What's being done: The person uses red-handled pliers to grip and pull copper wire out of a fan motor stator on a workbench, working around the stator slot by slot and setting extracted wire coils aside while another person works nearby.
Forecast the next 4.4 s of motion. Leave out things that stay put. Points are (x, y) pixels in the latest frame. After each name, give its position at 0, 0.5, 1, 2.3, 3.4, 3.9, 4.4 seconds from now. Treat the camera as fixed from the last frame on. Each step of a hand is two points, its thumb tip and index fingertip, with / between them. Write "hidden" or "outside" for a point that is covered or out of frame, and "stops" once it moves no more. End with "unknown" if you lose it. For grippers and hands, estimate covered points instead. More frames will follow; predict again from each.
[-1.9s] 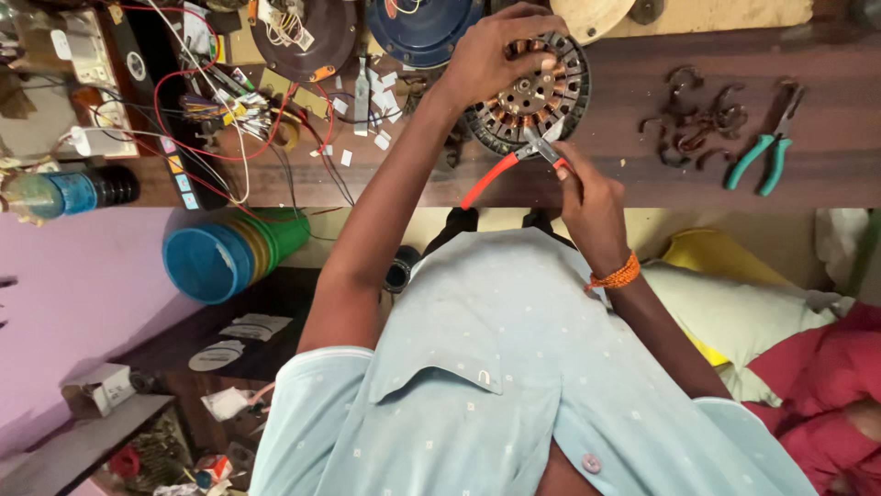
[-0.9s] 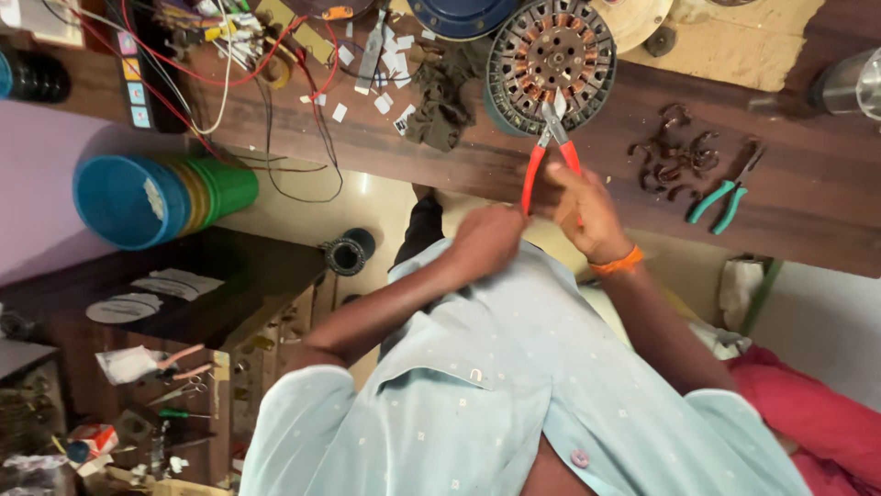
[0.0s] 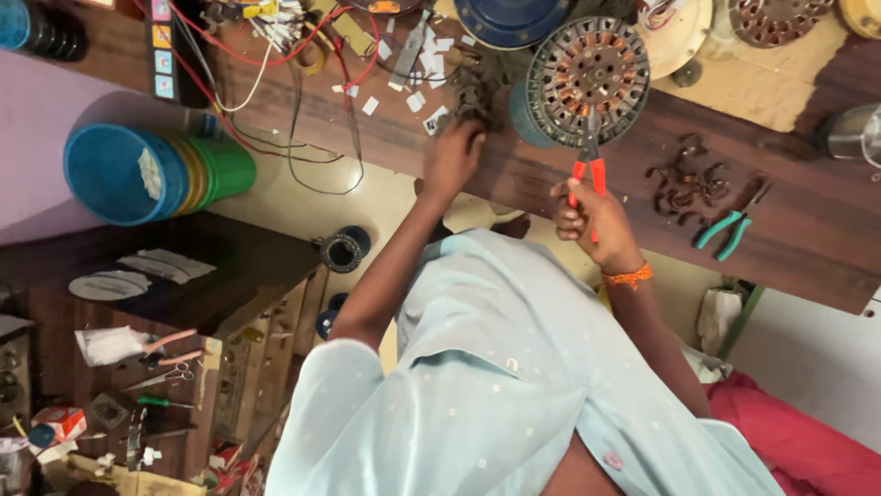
red-handled cutting pliers: (589, 165) (585, 169) (579, 171) (616, 145) (590, 164) (559, 176) (694, 155)
dark dirty rag: (476, 88) (479, 82) (469, 71) (205, 384) (352, 241) stops
left hand: (484, 134)/(484, 117) (475, 62)/(486, 35) (442, 95)/(453, 73) (63, 474)/(37, 494) unknown
right hand: (574, 182)/(558, 196) (582, 179)/(553, 186) (576, 180)/(558, 177) (620, 151)/(599, 148) (604, 170)/(604, 158) (573, 187)/(579, 176) (711, 176)/(699, 153)

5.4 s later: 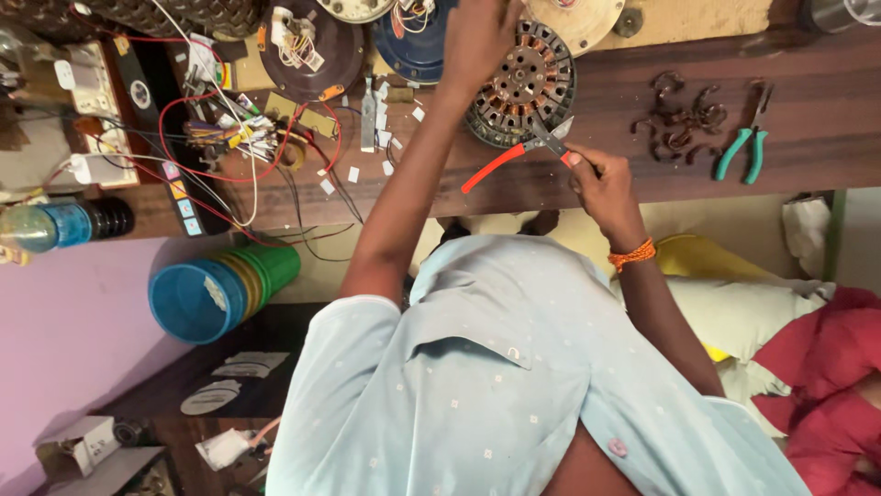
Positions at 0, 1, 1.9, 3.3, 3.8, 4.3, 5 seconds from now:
red-handled cutting pliers: (537, 147) (531, 158) (522, 157) (541, 155) (536, 164) (538, 164) (527, 165)
round fan stator with copper windings: hidden (523, 101) (517, 95) (504, 91) (504, 91) (511, 95) (508, 99)
right hand: (571, 158)/(561, 149) (564, 166)/(576, 132) (548, 160)/(542, 140) (533, 177)/(523, 187) (537, 186)/(528, 186) (552, 171)/(552, 153) (539, 176)/(538, 141)

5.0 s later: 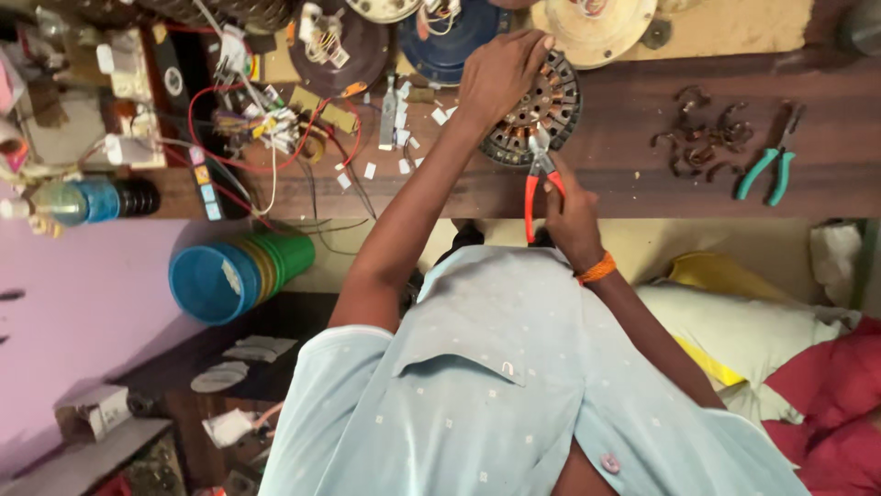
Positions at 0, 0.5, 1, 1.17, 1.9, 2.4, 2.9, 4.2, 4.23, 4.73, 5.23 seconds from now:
red-handled cutting pliers: (542, 172) (530, 177) (539, 184) (542, 184) (555, 179) (568, 186) (633, 172) (549, 172) (548, 169) (546, 170) (536, 165)
left hand: (548, 37)/(543, 41) (556, 46)/(549, 45) (559, 47)/(558, 42) (561, 48)/(563, 37) (572, 46)/(569, 44) (570, 40)/(564, 40) (582, 87)/(586, 86) (525, 5)/(518, 9) (536, 1)/(527, 3) (567, 43)/(553, 43) (559, 38)/(547, 39)
right hand: (553, 184)/(555, 149) (532, 187)/(551, 160) (529, 205)/(524, 215) (529, 208)/(522, 213) (539, 209)/(533, 208) (557, 193)/(553, 189) (664, 191)/(636, 173) (579, 188)/(578, 164) (578, 186)/(577, 162) (578, 188)/(593, 147) (572, 188)/(569, 161)

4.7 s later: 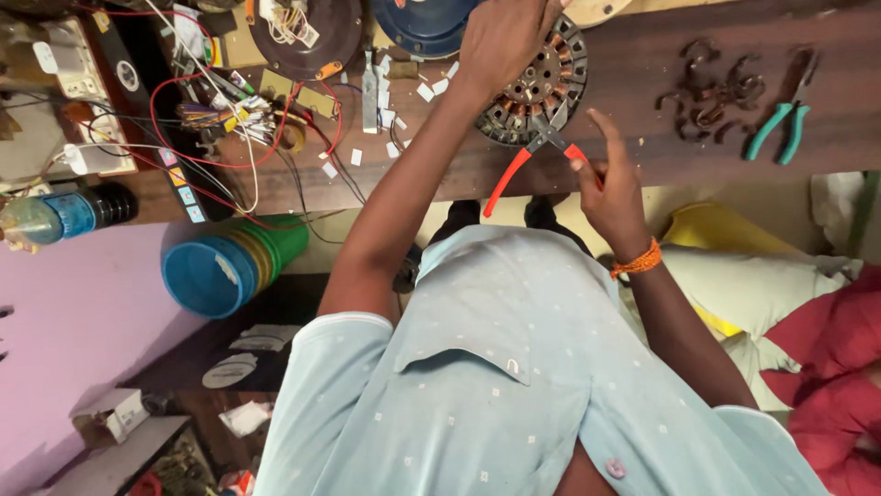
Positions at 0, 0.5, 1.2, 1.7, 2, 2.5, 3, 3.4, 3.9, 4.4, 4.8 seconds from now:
red-handled cutting pliers: (544, 146) (533, 140) (530, 132) (545, 126) (550, 140) (553, 135) (541, 152) (535, 154) (524, 150) (522, 159) (541, 159)
round fan stator with copper windings: (530, 80) (522, 75) (511, 65) (511, 65) (511, 65) (517, 60) (518, 74) (512, 77) (506, 72) (512, 76) (518, 73)
left hand: outside/(545, 0) outside (472, 139)/(463, 133) (520, 212)/(526, 206) (539, 213)/(537, 209) outside (534, 20)/outside (523, 27)/outside (518, 20)/outside (527, 27)/(539, 0) (536, 28)/outside
right hand: (579, 164)/(594, 118) (572, 163)/(568, 134) (572, 143)/(555, 137) (562, 153)/(552, 124) (552, 153)/(531, 167) (564, 151)/(565, 126) (562, 164)/(557, 132) (555, 169)/(549, 138) (533, 166)/(525, 159) (511, 186)/(504, 193) (525, 196)/(511, 186)

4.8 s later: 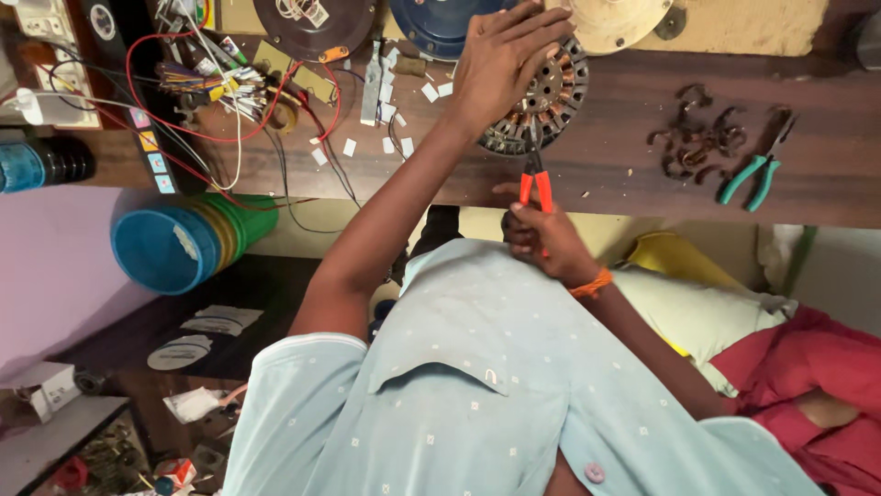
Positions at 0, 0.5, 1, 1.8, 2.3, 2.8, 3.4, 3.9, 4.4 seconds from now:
red-handled cutting pliers: (535, 176) (578, 170) (627, 153) (598, 161) (587, 146) (571, 149) (582, 141) (616, 129) (593, 151)
left hand: (550, 48)/(567, 21) (551, 41)/(573, 21) (552, 179)/(564, 189) outside outside outside outside (432, 146)/(469, 102) (526, 170)/(540, 173)
right hand: (516, 210)/(503, 198) (567, 187)/(546, 184) (608, 169)/(588, 161) (609, 169)/(597, 154) (590, 160)/(582, 143) (574, 162)/(570, 143) (590, 151)/(579, 138) (631, 130)/(619, 141) (611, 161)/(589, 157)

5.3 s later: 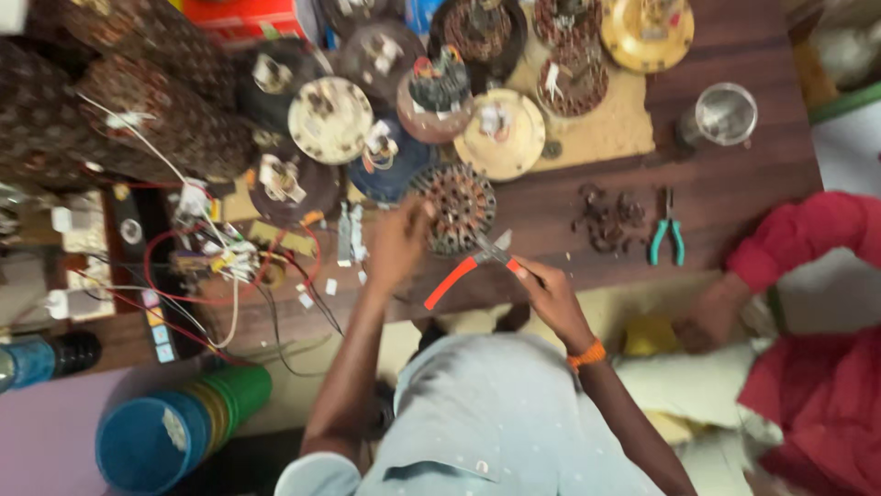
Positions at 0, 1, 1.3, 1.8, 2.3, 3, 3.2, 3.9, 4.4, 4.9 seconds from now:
red-handled cutting pliers: (483, 259) (475, 269) (467, 254) (478, 251) (497, 248) (494, 245) (473, 252) (469, 265) (469, 269) (464, 276)
round fan stator with copper windings: (452, 208) (455, 215) (447, 208) (450, 213) (445, 208) (445, 208) (445, 208) (439, 211) (438, 216) (436, 219)
left hand: (429, 209)/(429, 205) (462, 198)/(468, 171) (461, 192)/(464, 164) (446, 177)/(440, 153) (496, 316)/(489, 314) (484, 312)/(484, 302) (436, 291)/(439, 282) (449, 177)/(451, 160) (443, 184)/(450, 164) (453, 191)/(453, 167)
right hand: (520, 272)/(516, 258) (502, 277)/(502, 254) (500, 266)/(494, 245) (505, 254)/(492, 238) (527, 249)/(512, 241) (507, 240)/(486, 274) (483, 263)/(466, 279) (488, 263)/(479, 261) (482, 270)/(471, 250) (478, 273)/(465, 252)

